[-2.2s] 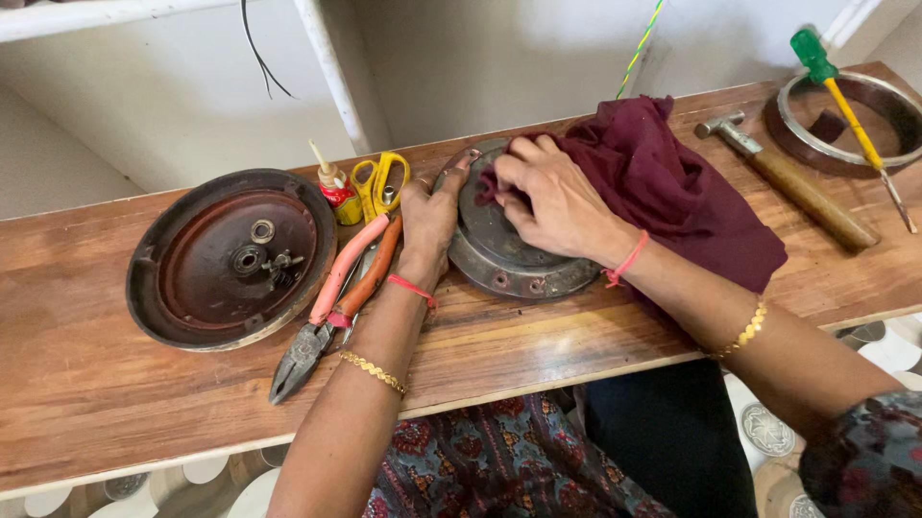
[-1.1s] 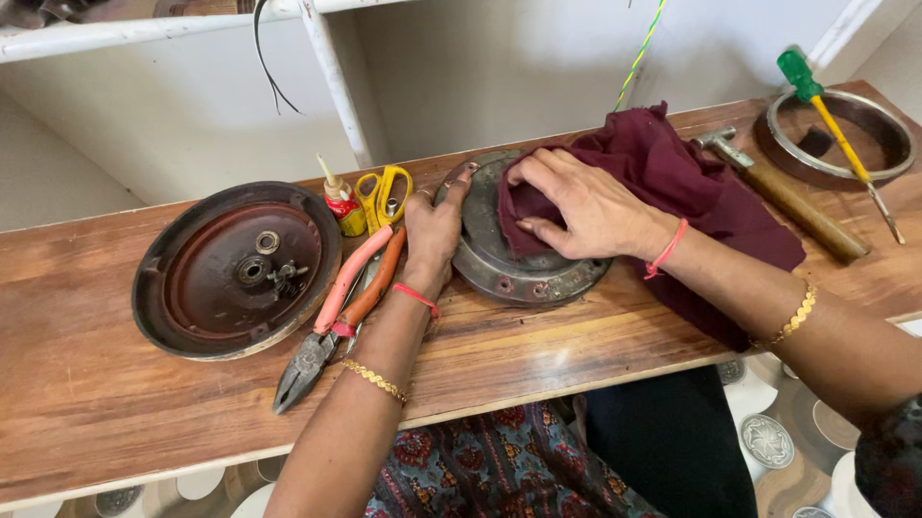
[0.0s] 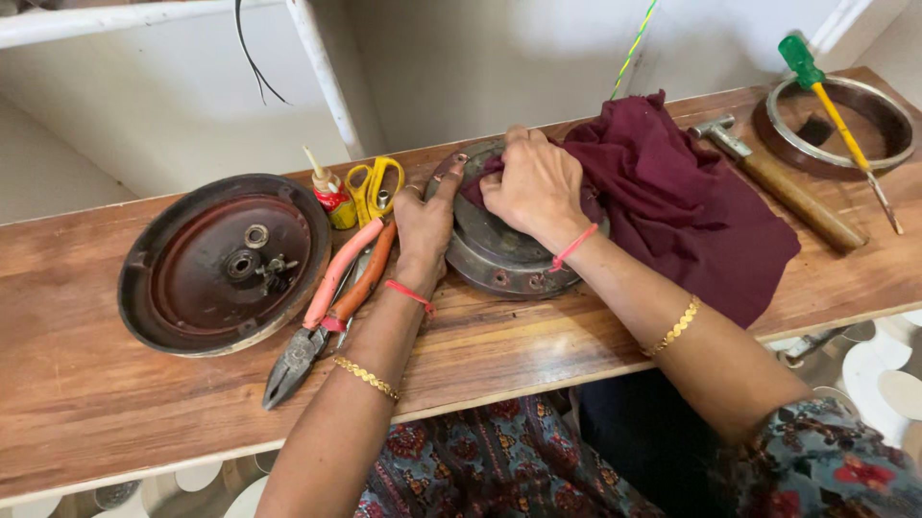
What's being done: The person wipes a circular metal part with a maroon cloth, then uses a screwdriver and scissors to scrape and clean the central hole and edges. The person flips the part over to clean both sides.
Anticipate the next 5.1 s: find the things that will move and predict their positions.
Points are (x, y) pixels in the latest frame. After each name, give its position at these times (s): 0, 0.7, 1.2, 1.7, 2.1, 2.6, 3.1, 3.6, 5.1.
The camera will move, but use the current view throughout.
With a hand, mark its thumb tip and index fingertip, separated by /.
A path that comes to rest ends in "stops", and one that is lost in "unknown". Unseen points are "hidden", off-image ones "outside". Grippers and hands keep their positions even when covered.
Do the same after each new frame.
maroon cloth: (677, 199) (663, 177) (687, 193) (682, 197) (669, 204) (662, 196) (665, 194) (664, 184) (676, 171)
dark grey round metal cover: (521, 220) (521, 220) (521, 220) (521, 220) (521, 220) (521, 220) (521, 220) (509, 215) (509, 203)
left hand: (459, 167)/(457, 165) (464, 169)/(457, 174) (463, 170)/(453, 171) (460, 166)/(452, 165) (457, 170)/(458, 175) (412, 163)/(437, 198) (401, 163)/(428, 179) (466, 170)/(449, 170) (458, 168)/(448, 170)
right hand: (498, 178)/(515, 153) (546, 216)/(519, 180) (566, 190)/(539, 172) (574, 249)/(554, 220) (516, 262)/(476, 235) (461, 235)/(458, 180) (482, 221)/(462, 175) (586, 255)/(567, 210) (601, 285)/(593, 209)

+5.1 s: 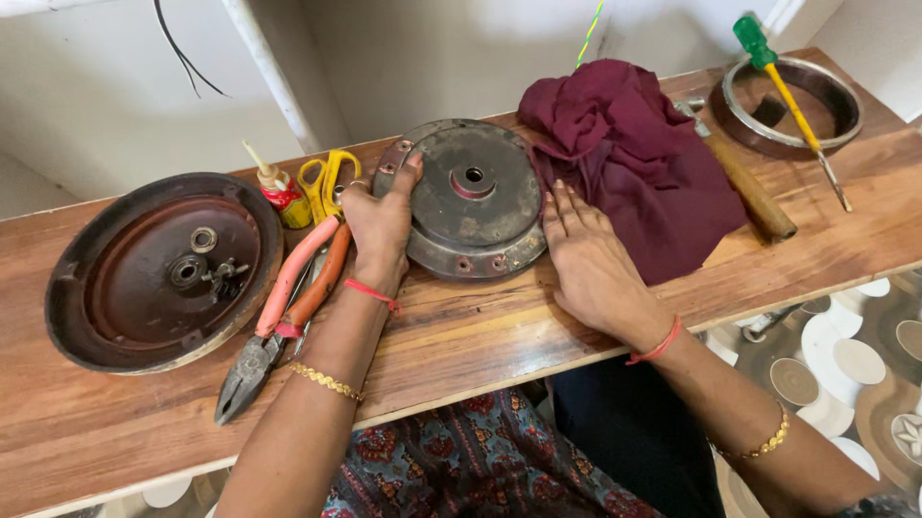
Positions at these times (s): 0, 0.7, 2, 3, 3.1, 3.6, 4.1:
maroon cloth: (634, 161) (636, 155) (626, 160) (622, 179) (619, 180) (615, 177) (599, 202)
left hand: (415, 164)/(406, 166) (413, 160)/(402, 167) (418, 164)/(402, 180) (418, 165)/(400, 181) (415, 164)/(401, 160) (417, 164)/(397, 186) (338, 154)/(357, 156)
right hand: (565, 278)/(555, 202) (552, 220)/(544, 180) (570, 232)/(563, 221) (496, 296)/(473, 268) (493, 296)/(472, 269) (504, 299)/(480, 269) (453, 297)/(434, 257)

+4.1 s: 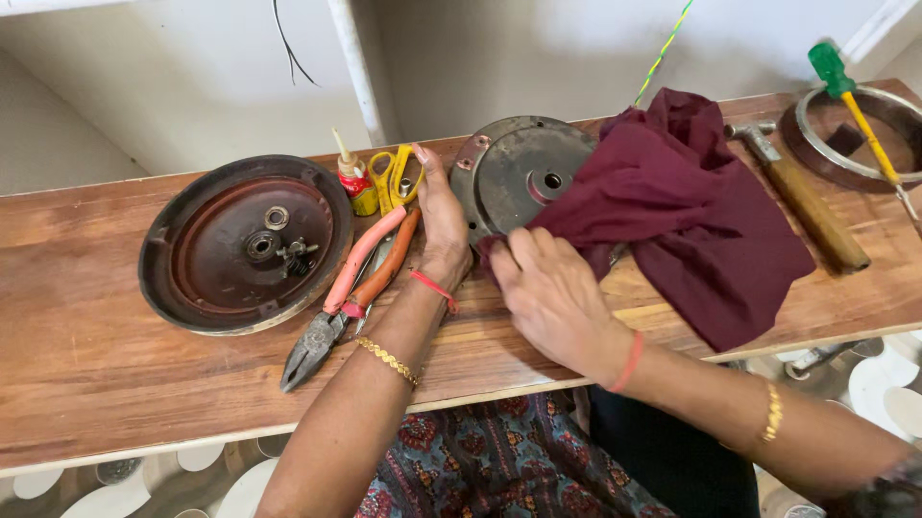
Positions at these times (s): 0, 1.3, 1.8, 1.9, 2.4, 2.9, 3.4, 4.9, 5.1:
maroon cloth: (674, 209) (674, 211) (680, 206) (677, 209) (690, 204) (761, 173) (685, 179) (675, 184) (678, 184)
left hand: (417, 147)/(425, 152) (409, 156)/(409, 146) (413, 151)/(419, 146) (418, 150)/(422, 146) (429, 144)/(432, 146) (401, 153)/(419, 150) (402, 156)/(420, 152) (402, 160)/(447, 147) (403, 156)/(430, 150)
right hand: (516, 290)/(501, 251) (483, 266)/(484, 248) (527, 286)/(522, 264) (489, 271)/(489, 252) (617, 294)/(590, 269) (603, 167)/(606, 161) (486, 227)/(472, 186) (479, 214)/(479, 201) (497, 251)/(504, 241)

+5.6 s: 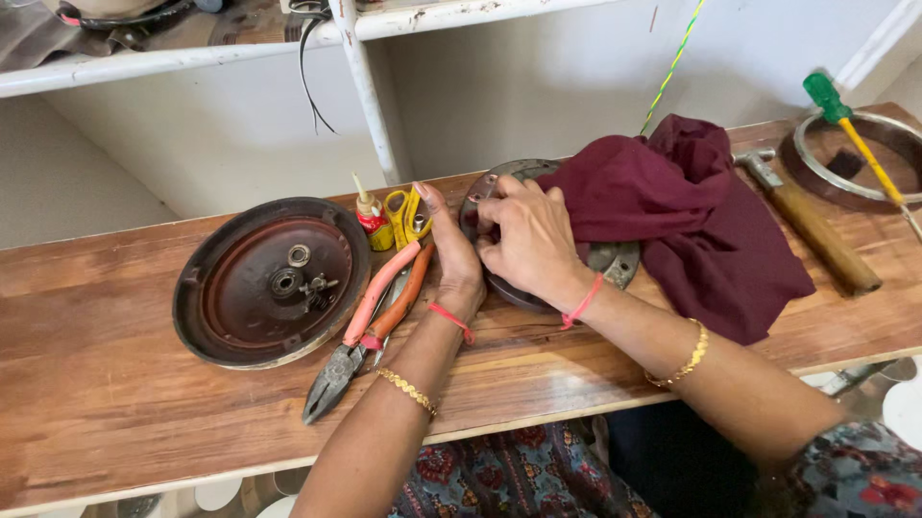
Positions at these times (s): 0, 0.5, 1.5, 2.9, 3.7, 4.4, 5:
maroon cloth: (684, 213) (700, 201) (672, 187) (693, 192) (675, 192) (704, 203) (730, 273)
left hand: (417, 191)/(452, 180) (429, 190)/(434, 188) (414, 186)/(465, 220) (467, 184)/(483, 227) (432, 188)/(445, 184) (478, 196)/(487, 221) (473, 195)/(484, 212)
right hand: (488, 242)/(488, 230) (532, 150)/(539, 145) (493, 253)/(478, 228) (506, 179)/(509, 173) (491, 246)/(497, 235) (582, 173)/(588, 171) (661, 224)/(671, 221)

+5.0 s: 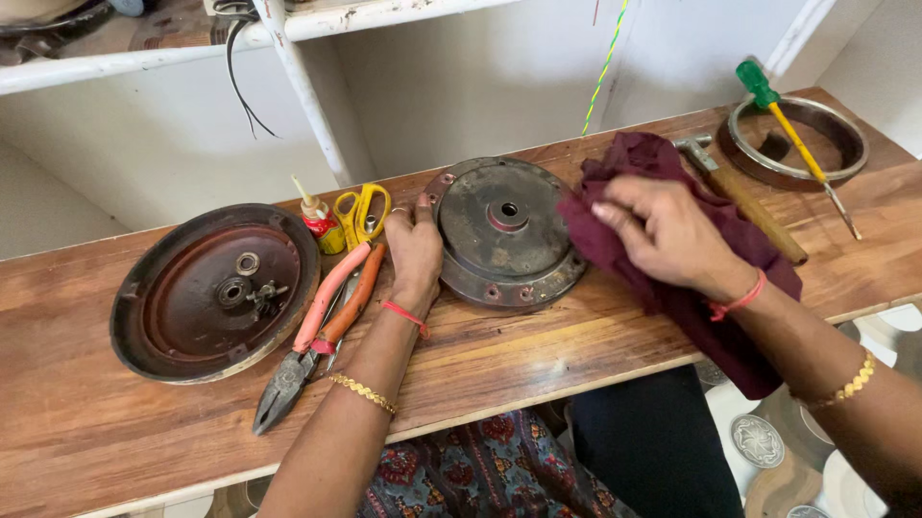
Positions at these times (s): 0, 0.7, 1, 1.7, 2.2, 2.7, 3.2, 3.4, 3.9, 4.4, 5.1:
maroon cloth: (666, 259) (654, 232) (686, 223) (665, 225) (658, 212) (652, 223) (667, 211) (661, 199) (676, 222) (665, 231) (665, 231)
left hand: (423, 194)/(435, 210) (421, 196)/(436, 206) (432, 196)/(437, 204) (428, 195)/(434, 211) (431, 201)/(436, 213) (408, 178)/(434, 215) (464, 193)/(442, 182) (457, 195)/(443, 203) (447, 196)/(442, 198) (440, 198)/(441, 200) (435, 197)/(436, 196)
right hand: (601, 215)/(611, 212) (532, 282)/(481, 259) (579, 213)/(546, 192) (539, 285)/(526, 261) (475, 190)/(471, 178) (539, 295)/(491, 284) (608, 224)/(592, 224) (576, 178)/(562, 164) (599, 273)/(588, 261) (563, 303)/(565, 294) (546, 322)/(531, 302)

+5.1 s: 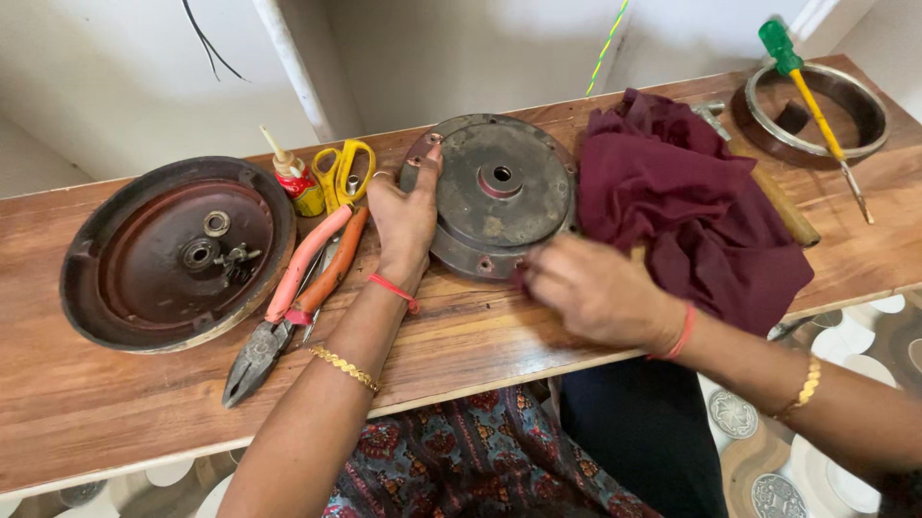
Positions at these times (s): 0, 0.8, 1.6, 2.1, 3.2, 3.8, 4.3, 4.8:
maroon cloth: (684, 204) (682, 203) (707, 186) (720, 194) (749, 191) (735, 182) (684, 160) (690, 177)
dark grey round metal cover: (490, 197) (501, 198) (499, 184) (575, 119) (558, 211) (541, 214) (539, 226) (532, 223)
left hand: (432, 157)/(434, 156) (350, 157)/(369, 140) (460, 143)/(439, 133) (570, 139)/(584, 63) (603, 292)/(567, 234) (477, 164)/(447, 158) (477, 180)/(451, 200) (473, 173)/(462, 176)
right hand: (547, 297)/(532, 276) (474, 287)/(448, 238) (592, 120)/(601, 111) (607, 144)/(618, 101) (617, 113)/(620, 103) (588, 127)/(597, 120) (686, 59)/(684, 63) (588, 111)/(600, 83)

